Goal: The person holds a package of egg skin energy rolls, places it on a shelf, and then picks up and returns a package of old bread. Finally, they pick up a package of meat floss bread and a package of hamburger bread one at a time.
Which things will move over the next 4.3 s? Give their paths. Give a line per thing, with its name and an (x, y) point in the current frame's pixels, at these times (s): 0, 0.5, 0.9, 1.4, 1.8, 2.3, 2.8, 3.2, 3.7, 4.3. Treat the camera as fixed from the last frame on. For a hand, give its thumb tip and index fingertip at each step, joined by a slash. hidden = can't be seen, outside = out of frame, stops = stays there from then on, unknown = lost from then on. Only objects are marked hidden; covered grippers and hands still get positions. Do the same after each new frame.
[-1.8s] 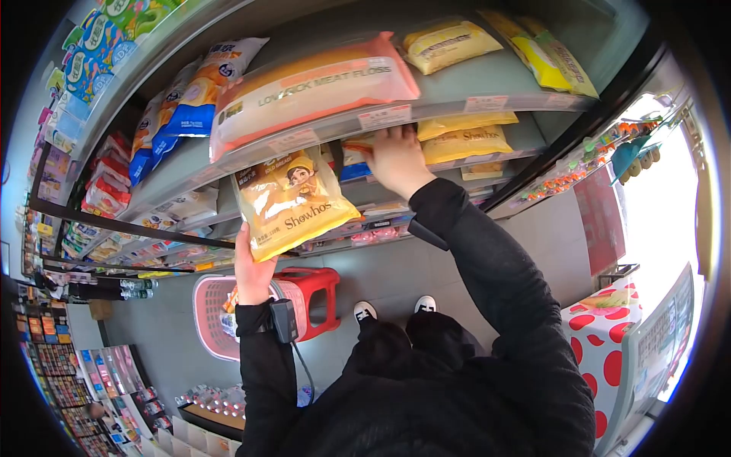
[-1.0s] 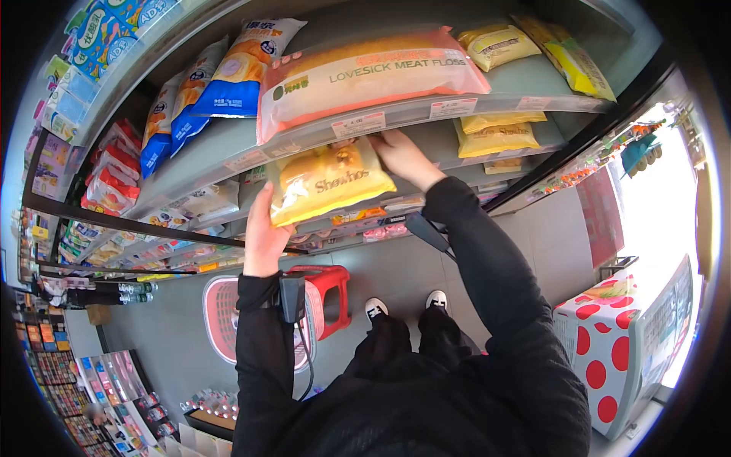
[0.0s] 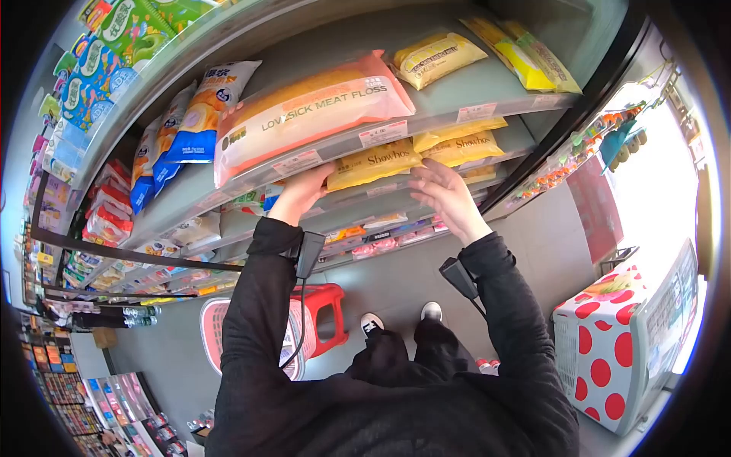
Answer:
orange hamburger bread package: (241, 324) (241, 324) (241, 324) (241, 324) (243, 324) (234, 327) (234, 328) (216, 340) (245, 327) (308, 316)
left hand: (333, 162)/(338, 159) (303, 297)/(307, 281) (252, 354)/(254, 346) (245, 353)/(243, 350) (240, 339)/(238, 336) (240, 352)/(238, 348) (238, 356)/(237, 352) (213, 361)/(218, 346) (234, 344)/(230, 324) (281, 324)/(281, 326)
right hand: (424, 183)/(425, 160) (395, 268)/(390, 248) (304, 345)/(302, 340) (265, 337)/(266, 328) (259, 327)/(262, 317) (237, 326)/(247, 320) (243, 326)/(250, 322) (234, 319)/(237, 319) (282, 307)/(286, 307) (354, 302)/(352, 304)

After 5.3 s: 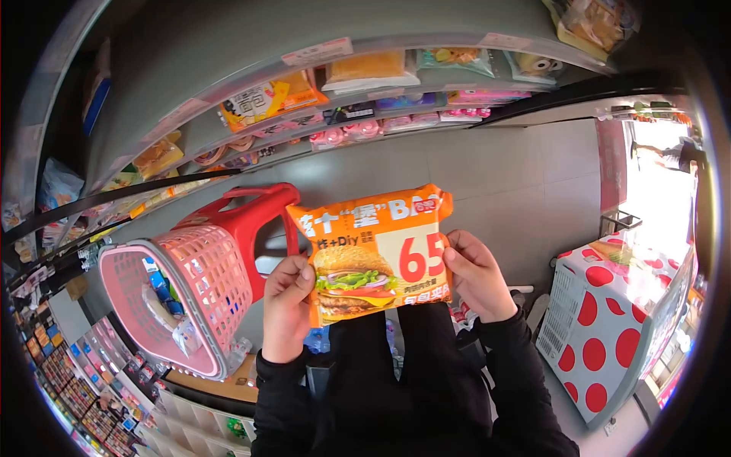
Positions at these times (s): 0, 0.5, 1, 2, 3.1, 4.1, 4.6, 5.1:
orange hamburger bread package: (375, 256) (437, 247) (435, 244) (260, 272) (238, 261) (234, 268) (240, 312) (213, 391)
left hand: (306, 269)/(311, 269) (362, 262)/(367, 261) (365, 254)/(370, 259) (227, 278)/(235, 277) (211, 274)/(222, 276) (210, 277)/(221, 278) (211, 312)/(222, 312) (179, 379)/(186, 374)
right hand: (450, 247)/(441, 250) (498, 252)/(493, 251) (501, 243)/(492, 243) (342, 263)/(339, 262) (354, 247)/(353, 227) (341, 251)/(337, 230) (363, 289)/(354, 270) (322, 375)/(309, 364)

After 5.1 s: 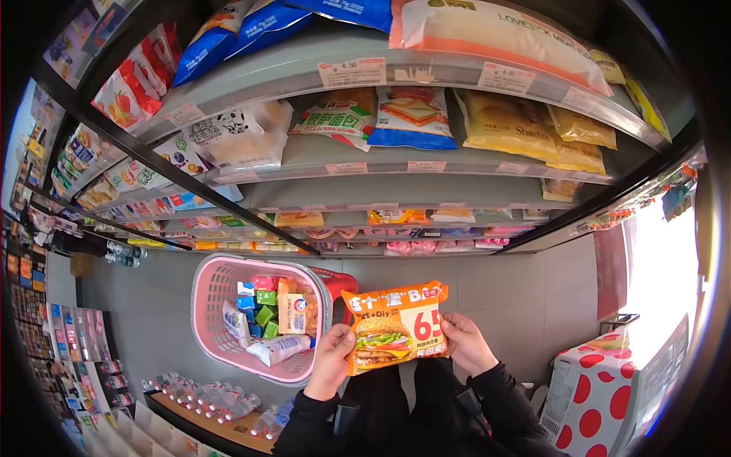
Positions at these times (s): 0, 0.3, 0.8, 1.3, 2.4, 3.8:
orange hamburger bread package: (395, 327) (402, 314) (397, 309) (407, 307) (474, 297) (509, 294)
left hand: (353, 333)/(355, 332) (360, 319)/(363, 318) (359, 315)/(361, 314) (364, 311)/(368, 312) (436, 292)/(439, 295) (476, 289)/(477, 290)
right hand: (446, 321)/(437, 322) (452, 306)/(443, 307) (443, 304)/(437, 303) (450, 308)/(443, 309) (509, 303)/(502, 305) (540, 303)/(533, 305)

